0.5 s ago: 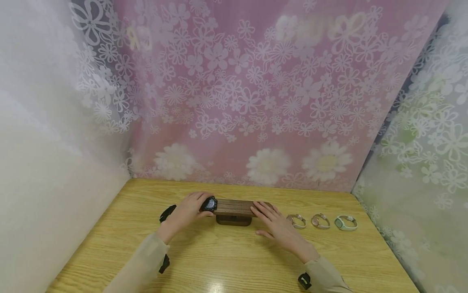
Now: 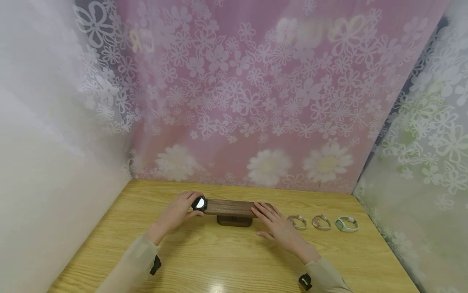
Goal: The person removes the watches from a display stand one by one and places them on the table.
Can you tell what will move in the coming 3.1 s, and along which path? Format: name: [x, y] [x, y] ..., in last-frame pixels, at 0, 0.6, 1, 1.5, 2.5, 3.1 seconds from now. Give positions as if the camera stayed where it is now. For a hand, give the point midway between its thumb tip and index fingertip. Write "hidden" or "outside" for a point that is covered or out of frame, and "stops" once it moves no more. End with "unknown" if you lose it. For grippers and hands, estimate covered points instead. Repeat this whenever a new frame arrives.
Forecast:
black round-faced watch: [200, 203] [183, 199] [165, 198] [149, 205] [151, 214] hidden
left hand: [210, 203] [192, 199] [174, 198] [158, 205] [160, 215] unknown

